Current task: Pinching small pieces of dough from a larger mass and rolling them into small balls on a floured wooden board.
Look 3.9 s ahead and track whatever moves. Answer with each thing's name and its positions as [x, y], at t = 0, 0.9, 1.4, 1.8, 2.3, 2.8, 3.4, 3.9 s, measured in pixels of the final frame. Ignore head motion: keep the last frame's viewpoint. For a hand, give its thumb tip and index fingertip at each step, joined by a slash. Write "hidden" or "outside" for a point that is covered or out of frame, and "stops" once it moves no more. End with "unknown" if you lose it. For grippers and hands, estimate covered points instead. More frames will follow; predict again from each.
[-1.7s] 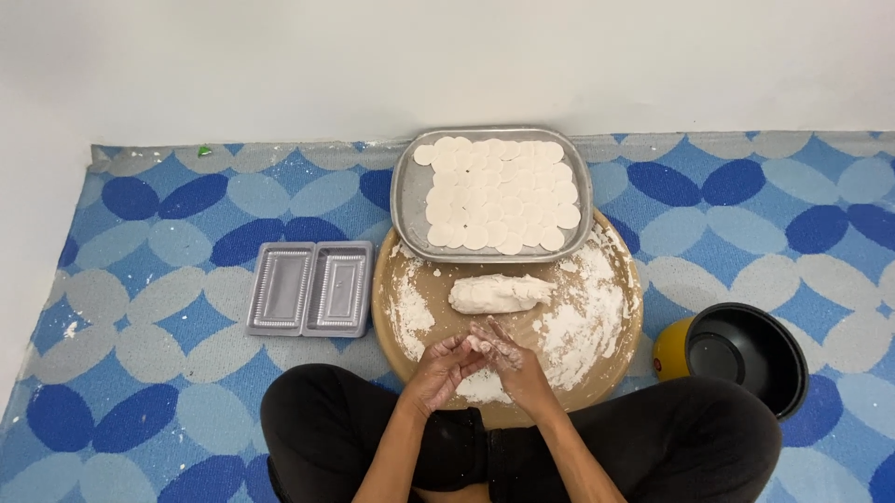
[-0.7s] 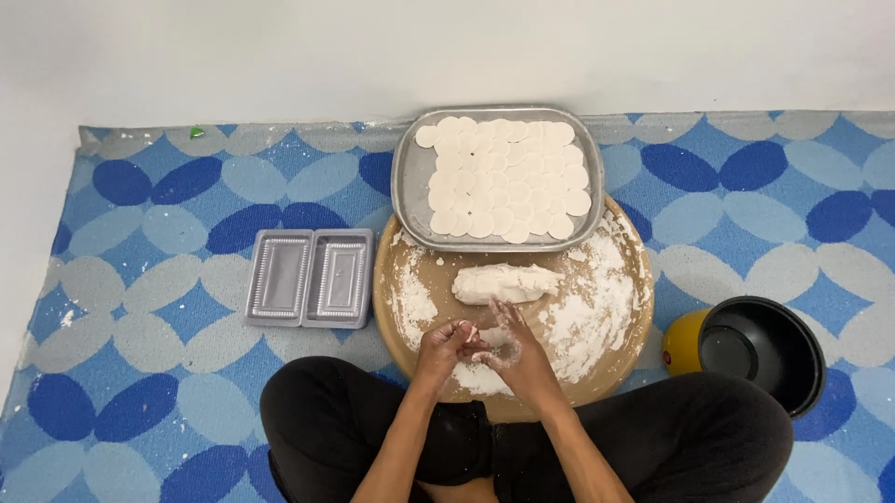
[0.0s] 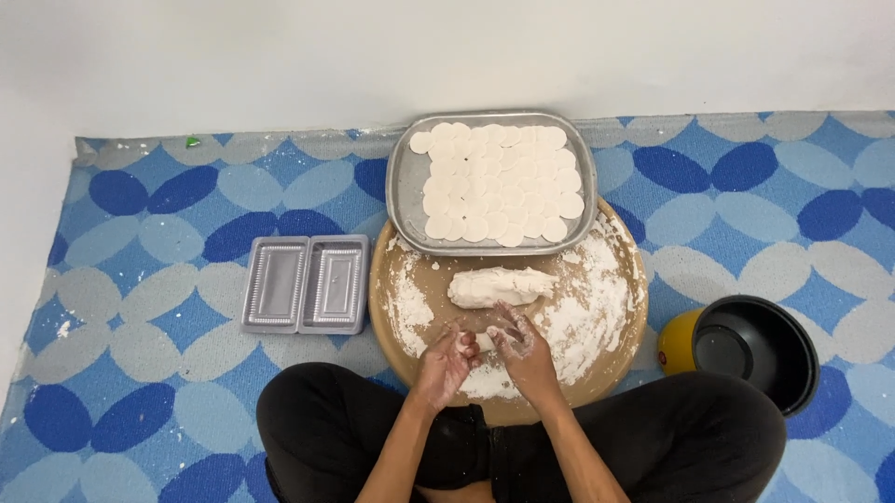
small white dough piece: [467, 349] [457, 337] [452, 330] [449, 333] [445, 337] [450, 334] [456, 331] [455, 353]
left hand: [448, 318]/[465, 317] [440, 313]/[464, 326] [439, 309]/[451, 312] [415, 309]/[428, 350] [429, 309]/[448, 331] [466, 322]/[472, 316] [451, 317]/[451, 316] [456, 317]/[466, 312]
right hand: [490, 330]/[499, 302] [500, 324]/[506, 305] [499, 320]/[502, 305] [495, 325]/[499, 309] [500, 322]/[500, 308] [502, 323]/[501, 309] [503, 322]/[500, 309] [509, 316]/[497, 305]

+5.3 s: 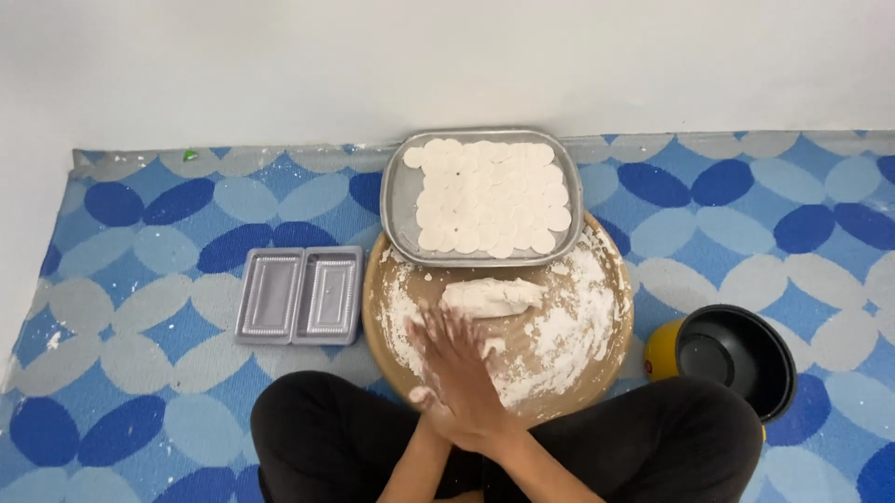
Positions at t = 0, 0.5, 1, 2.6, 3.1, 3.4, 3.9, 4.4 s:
small white dough piece: hidden hidden [469, 381] hidden hidden hidden hidden [492, 375]
left hand: [423, 342]/[456, 309] [419, 333]/[480, 312] [413, 332]/[483, 315] [429, 349]/[463, 316] [432, 339]/[482, 325] [434, 358]/[474, 322] [419, 343]/[466, 317] [458, 339]/[502, 327]
right hand: [436, 313]/[446, 284] [467, 325]/[452, 268] [459, 340]/[472, 280] [445, 314]/[464, 255] [465, 323]/[479, 262] [424, 361]/[445, 288] [421, 416]/[418, 344] [494, 306]/[491, 252]

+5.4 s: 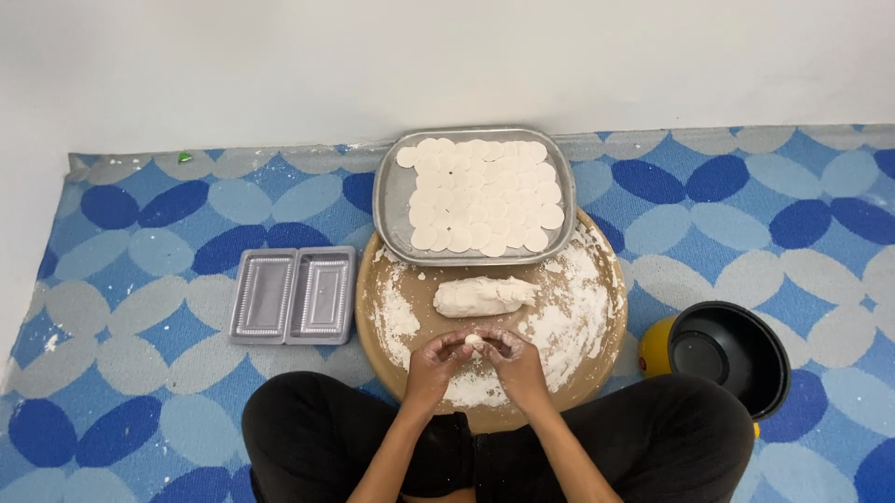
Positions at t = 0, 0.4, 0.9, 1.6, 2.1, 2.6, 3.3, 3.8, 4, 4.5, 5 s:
left hand: [471, 351]/[467, 335] [468, 358]/[464, 341] [465, 355]/[462, 343] [475, 363]/[458, 335] stops

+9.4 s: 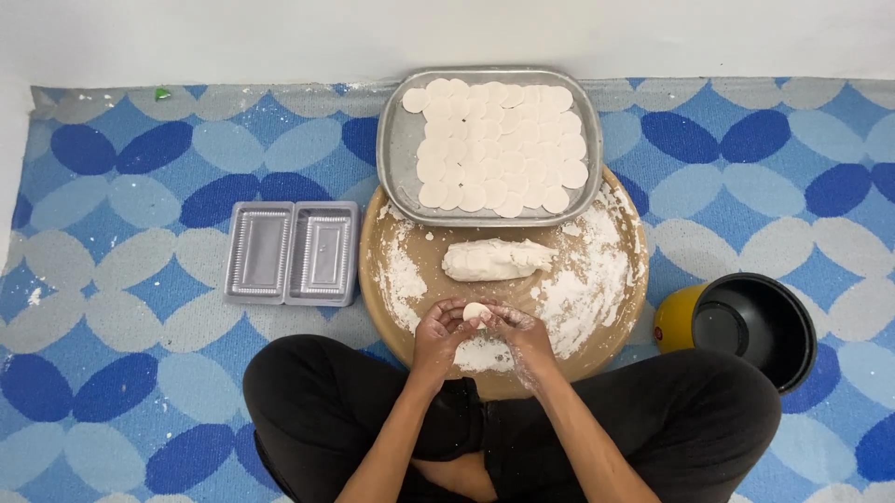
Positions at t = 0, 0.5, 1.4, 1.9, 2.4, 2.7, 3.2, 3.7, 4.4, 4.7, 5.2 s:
left hand: [479, 320]/[463, 303] [486, 328]/[464, 304] [484, 328]/[461, 300] [480, 327]/[462, 304] [486, 329]/[465, 305] [483, 326]/[464, 300] [487, 328]/[481, 321] [476, 321]/[474, 326] [485, 330]/[472, 314] stops

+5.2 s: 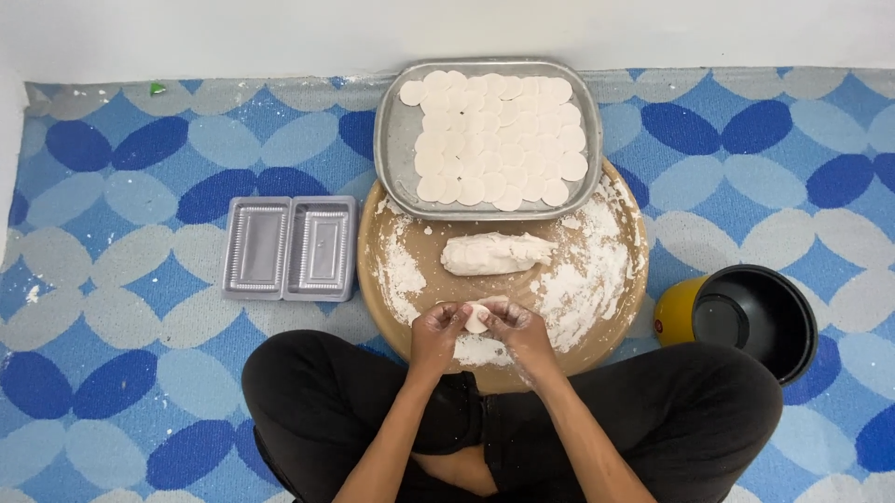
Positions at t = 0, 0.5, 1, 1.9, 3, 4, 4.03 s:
left hand: [469, 310]/[469, 312] [478, 318]/[470, 311] [487, 329]/[472, 309] [486, 326]/[466, 302] [477, 318]/[473, 313] [466, 305]/[464, 298] [467, 307]/[464, 297]

